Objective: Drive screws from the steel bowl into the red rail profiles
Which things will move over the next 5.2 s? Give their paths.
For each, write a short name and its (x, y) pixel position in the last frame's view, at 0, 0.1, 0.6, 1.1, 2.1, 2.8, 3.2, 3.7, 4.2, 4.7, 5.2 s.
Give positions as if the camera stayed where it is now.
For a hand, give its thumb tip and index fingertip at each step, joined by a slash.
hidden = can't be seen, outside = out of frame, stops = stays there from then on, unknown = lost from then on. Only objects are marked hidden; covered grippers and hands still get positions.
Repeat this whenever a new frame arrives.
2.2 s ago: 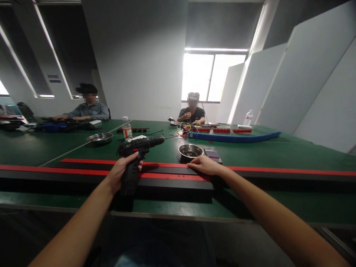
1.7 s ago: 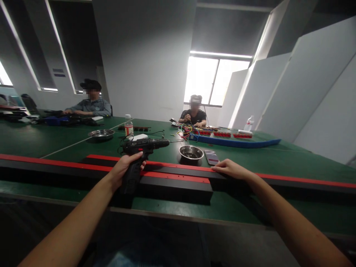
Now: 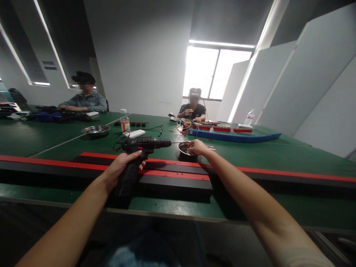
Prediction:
black cordless drill: (138, 151) (139, 152) (138, 152) (138, 152) (139, 152) (138, 151) (138, 151) (138, 151) (138, 151) (138, 142) (136, 140)
small screw: hidden (187, 146) (186, 145) (186, 145) (186, 145) (186, 146) (186, 146) (186, 146) (186, 146) (186, 146) (185, 156)
left hand: (143, 154)/(146, 156) (143, 155)/(145, 157) (144, 155)/(146, 158) (144, 156)/(145, 158) (144, 155)/(145, 158) (143, 155)/(145, 157) (144, 155)/(145, 157) (144, 156)/(145, 158) (145, 155)/(145, 158) (147, 152)/(144, 151) (146, 151)/(143, 149)

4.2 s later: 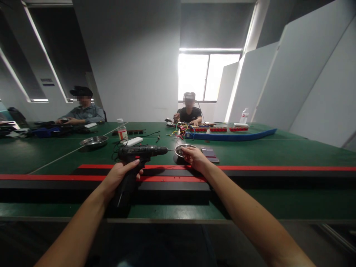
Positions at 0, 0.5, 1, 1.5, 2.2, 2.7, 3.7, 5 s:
black cordless drill: (135, 158) (133, 149) (131, 147) (149, 138) (168, 128) (170, 128) (137, 151) (124, 157)
small screw: (182, 149) (182, 149) (180, 159) (177, 164) (174, 170) (173, 171) hidden hidden
left hand: (142, 162)/(142, 165) (142, 158)/(140, 157) (141, 157)/(139, 155) unknown
right hand: (181, 148)/(183, 151) (181, 149)/(182, 150) (180, 148)/(181, 150) (179, 150)/(180, 152) (178, 150)/(180, 153) (178, 150)/(179, 153) (188, 155)/(186, 156) (184, 165)/(194, 171)

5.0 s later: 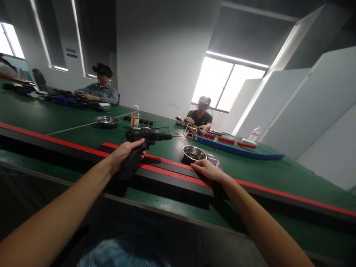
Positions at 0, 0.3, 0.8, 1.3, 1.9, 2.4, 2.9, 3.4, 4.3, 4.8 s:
black cordless drill: (139, 142) (138, 143) (141, 145) (143, 147) (142, 148) (143, 149) (144, 150) (143, 150) (148, 140) (175, 127)
long red and black rail profile: (236, 186) (255, 193) (258, 190) stops
small screw: hidden hidden hidden hidden (191, 152) (195, 154) (192, 155) (190, 155) (187, 166) (188, 167)
left hand: (146, 141)/(148, 147) (143, 142)/(144, 147) (146, 144)/(147, 150) (148, 147)/(148, 152) (147, 148)/(147, 152) (148, 150)/(147, 153) (149, 150)/(148, 155) (149, 150)/(148, 155) (153, 142)/(153, 138) (178, 136)/(167, 129)
right hand: (191, 165)/(198, 173) (210, 171)/(216, 179) (211, 164)/(211, 163) unknown

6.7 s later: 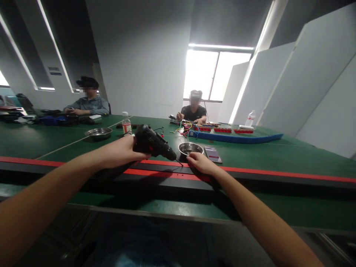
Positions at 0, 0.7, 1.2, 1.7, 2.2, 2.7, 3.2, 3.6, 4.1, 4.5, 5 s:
black cordless drill: (144, 145) (139, 150) (143, 154) stops
long red and black rail profile: (254, 176) (265, 178) stops
small screw: hidden hidden hidden hidden hidden hidden hidden (189, 151) (190, 149) (190, 144) (192, 144)
left hand: (146, 156)/(149, 144) (146, 154)/(147, 156) (149, 157)/(149, 159) stops
right hand: (186, 158)/(190, 164) (202, 159)/(207, 165) (192, 152)/(194, 153) (189, 157)/(186, 156) (189, 157)/(189, 157) (188, 154)/(189, 154) (189, 153)/(189, 154) (190, 153)/(189, 152) (190, 151)/(189, 150) (191, 148)/(189, 146) (192, 143)/(192, 147)

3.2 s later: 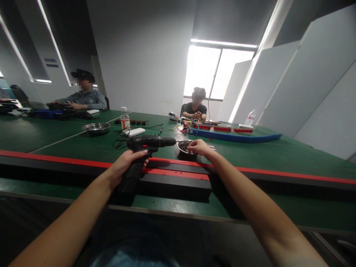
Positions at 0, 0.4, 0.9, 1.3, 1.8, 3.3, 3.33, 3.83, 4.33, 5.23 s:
black cordless drill: (142, 150) (142, 150) (142, 150) (142, 150) (141, 149) (143, 151) (143, 151) (143, 151) (142, 151) (114, 140)
small screw: hidden (189, 148) (190, 146) (190, 141) (192, 141) (190, 144) (190, 144) (189, 144) (189, 145) (164, 161)
left hand: (149, 153)/(149, 155) (148, 153)/(148, 155) (148, 152)/(148, 155) (148, 153)/(148, 155) (147, 153)/(148, 155) (149, 154)/(149, 157) (149, 154)/(149, 157) (149, 154)/(149, 158) (149, 154)/(149, 158) (122, 145)/(120, 137)
right hand: (188, 150)/(188, 152) (189, 151)/(188, 149) (189, 148)/(189, 147) (191, 145)/(189, 143) (193, 140)/(192, 144) (189, 143)/(191, 150) (188, 143)/(191, 150) (188, 143)/(191, 151) (188, 144)/(191, 151) (188, 149)/(189, 152)

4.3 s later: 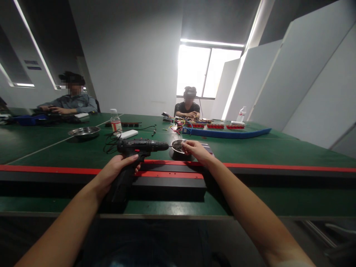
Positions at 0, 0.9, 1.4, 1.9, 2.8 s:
black cordless drill: (133, 154) (100, 144) (101, 137) (116, 129) (141, 118)
small screw: (182, 144) (156, 162) stops
left hand: (140, 156)/(140, 161) (108, 149)/(108, 141) (108, 142)/(106, 137) unknown

